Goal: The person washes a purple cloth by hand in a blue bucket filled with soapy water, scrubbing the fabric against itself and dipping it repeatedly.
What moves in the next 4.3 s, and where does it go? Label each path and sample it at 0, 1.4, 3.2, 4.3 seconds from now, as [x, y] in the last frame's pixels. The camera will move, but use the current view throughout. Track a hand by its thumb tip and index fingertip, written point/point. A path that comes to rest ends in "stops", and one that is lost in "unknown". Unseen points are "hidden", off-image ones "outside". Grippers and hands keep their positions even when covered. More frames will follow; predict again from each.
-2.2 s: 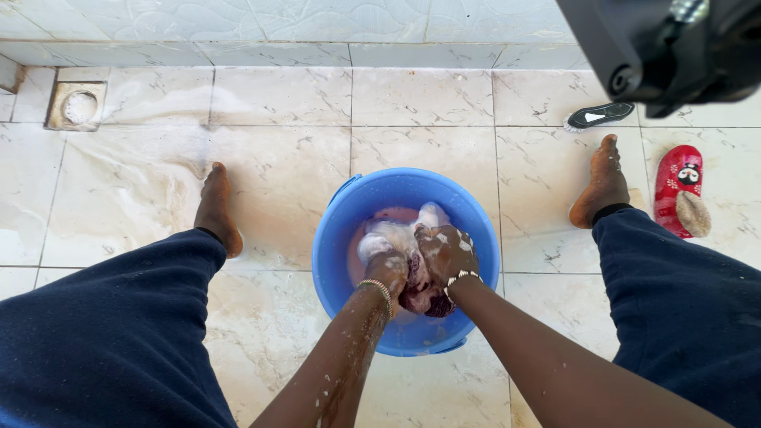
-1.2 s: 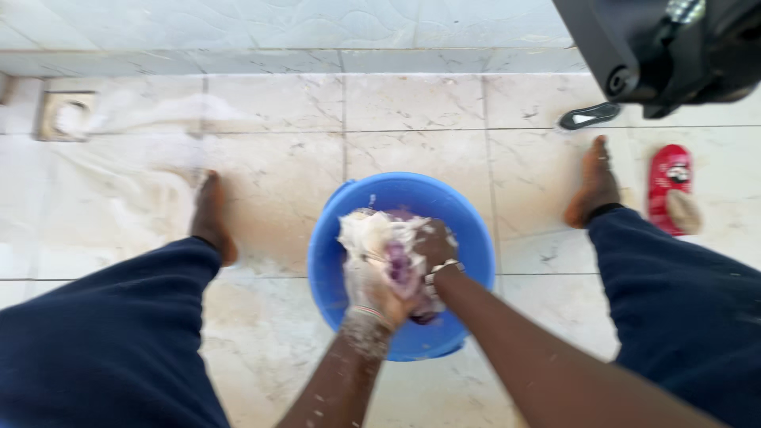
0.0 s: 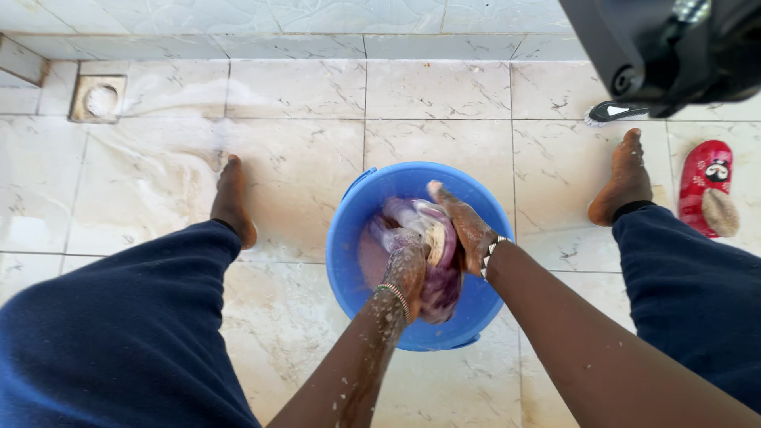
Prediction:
purple cloth: [428, 252] [419, 231] [431, 269] [419, 242]
left hand: [415, 233]/[433, 251] [398, 207]/[417, 206] [437, 265]/[432, 249] [411, 217]/[429, 226]
right hand: [428, 213]/[435, 210] [379, 286]/[390, 258] [424, 231]/[415, 247] [410, 220]/[416, 214]

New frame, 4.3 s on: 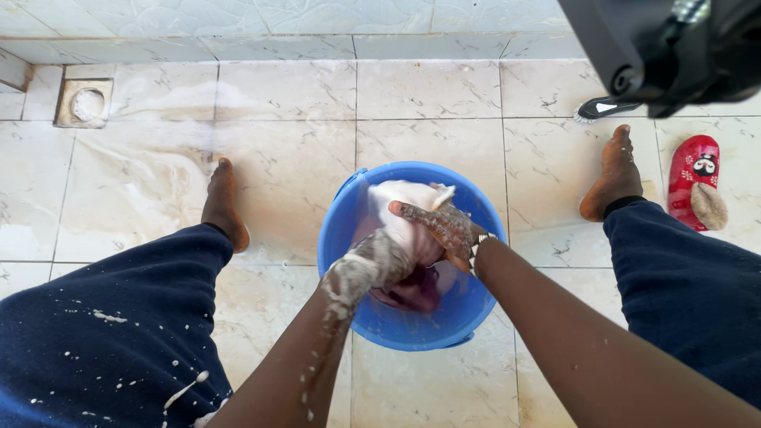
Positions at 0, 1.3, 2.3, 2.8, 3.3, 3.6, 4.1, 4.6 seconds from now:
purple cloth: [411, 244] [430, 257] [412, 242] [413, 245] [409, 232] [408, 227] [409, 248] [378, 279]
left hand: [403, 219]/[421, 228] [435, 234]/[438, 238] [434, 260]/[423, 248] [383, 213]/[386, 215] [338, 202]/[343, 208] [311, 192]/[314, 176] [386, 228]/[382, 218] [382, 228]/[376, 224]
right hand: [402, 222]/[409, 216] [413, 227]/[411, 216] [425, 213]/[426, 223] [436, 222]/[429, 219] [481, 214]/[474, 204] [515, 213]/[503, 201] [440, 229]/[443, 219] [428, 235]/[435, 221]

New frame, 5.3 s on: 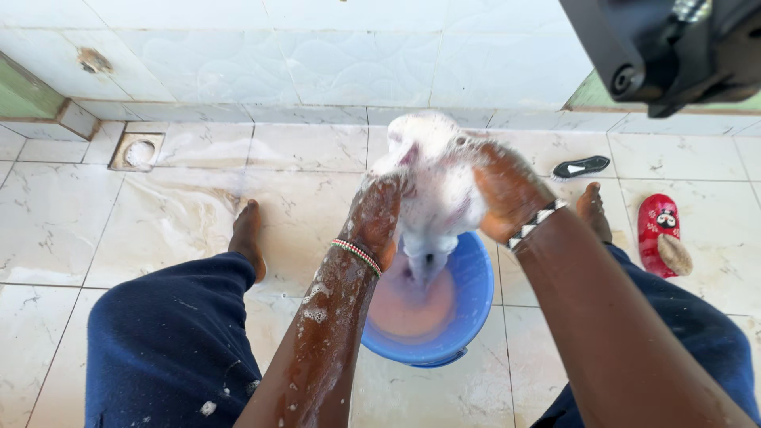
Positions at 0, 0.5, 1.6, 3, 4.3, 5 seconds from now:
purple cloth: [430, 190] [427, 208] [424, 251] [414, 274] [403, 268] [426, 270]
left hand: [411, 182]/[417, 173] [431, 224]/[434, 218] [432, 253]/[432, 227] [369, 210]/[378, 225] [390, 245]/[413, 246] [418, 260]/[442, 267]
right hand: [443, 147]/[417, 139] [446, 192]/[437, 184] [452, 252]/[460, 223] [419, 272]/[425, 245] [406, 284]/[404, 258] [429, 271]/[427, 256]

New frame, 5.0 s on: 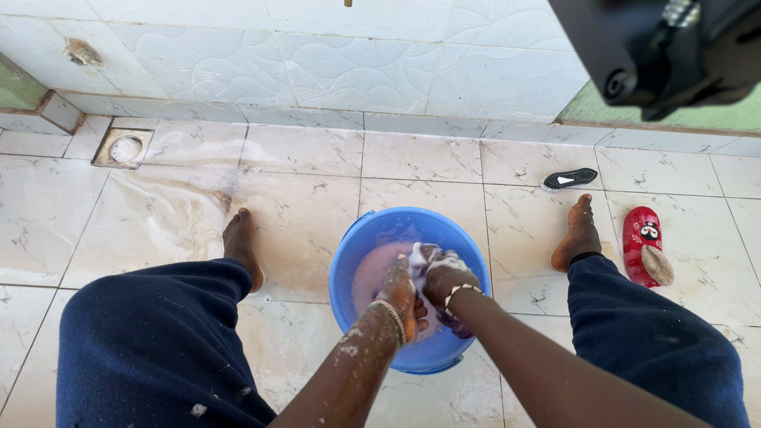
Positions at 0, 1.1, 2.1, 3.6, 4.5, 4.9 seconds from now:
purple cloth: [426, 276] [392, 274] [394, 288] [418, 293] [416, 276] [439, 246]
left hand: [420, 266]/[442, 273] [437, 285]/[434, 294] [397, 256]/[414, 262] [404, 251]/[410, 264] [396, 227]/[421, 237] [392, 226]/[383, 209]
right hand: [427, 277]/[425, 262] [435, 274]/[431, 263] [420, 264]/[425, 273] [436, 265]/[439, 262] [450, 244]/[448, 233] [524, 221]/[502, 212]

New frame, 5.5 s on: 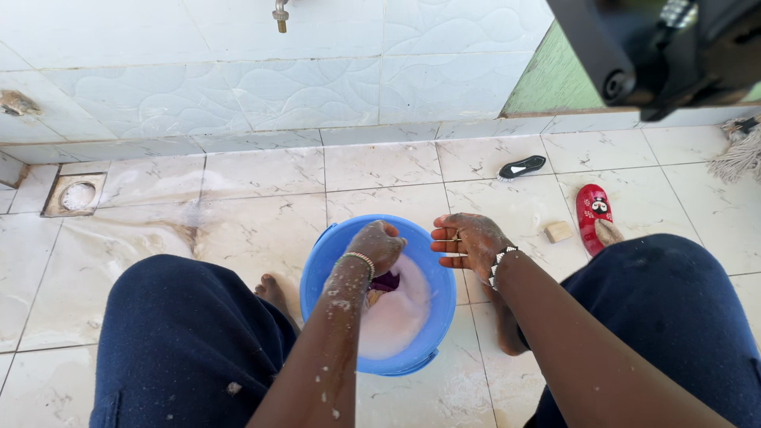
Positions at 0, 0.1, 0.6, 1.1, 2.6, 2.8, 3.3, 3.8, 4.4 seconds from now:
purple cloth: [383, 285] [383, 285] [383, 285] [383, 285] [383, 285] [383, 285] [383, 285] [383, 285] [404, 270]
blue plastic bucket: [378, 295] [378, 295] [378, 295] [395, 271] [444, 212] [435, 226] [403, 271] [412, 267] [425, 270]
beige soap bar: [559, 231] [559, 231] [559, 231] [559, 231] [522, 229] [502, 218] [423, 255] [435, 258] [429, 276]
left hand: [404, 242]/[394, 236] [424, 236]/[416, 231] [462, 238]/[442, 227] [468, 279]/[452, 256] [472, 278]/[458, 273] [435, 305]/[420, 302] [365, 330]/[368, 317] [372, 326]/[374, 322] [397, 265]/[393, 270]
right hand: [444, 220]/[438, 226] [443, 219]/[438, 225] [509, 239]/[504, 244] [531, 250]/[526, 254] [502, 224]/[515, 226] [485, 230]/[494, 211] [432, 271]/[418, 261] [434, 273]/[428, 259] [422, 290]/[421, 272]

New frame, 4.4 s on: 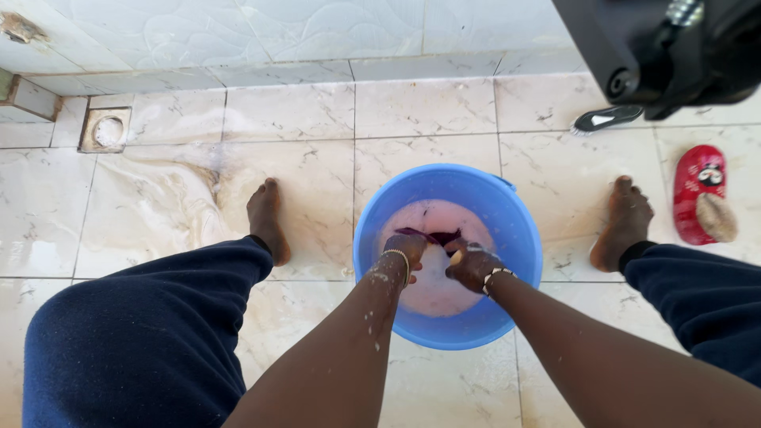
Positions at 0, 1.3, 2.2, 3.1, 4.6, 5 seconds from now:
purple cloth: [430, 241] [421, 255] [404, 256] [436, 271] [447, 256] [474, 248]
beige soap bar: [457, 257] [459, 227] [438, 280] [482, 233] hidden hidden
left hand: [421, 239]/[418, 241] [423, 216]/[455, 207] [415, 237]/[453, 227] [433, 244]/[474, 236] [442, 232]/[484, 224] [444, 251]/[477, 228]
right hand: [448, 270]/[449, 248] [441, 243]/[453, 213] [401, 290]/[429, 239] [450, 225]/[471, 211] [446, 268]/[447, 221] [479, 229]/[482, 227]

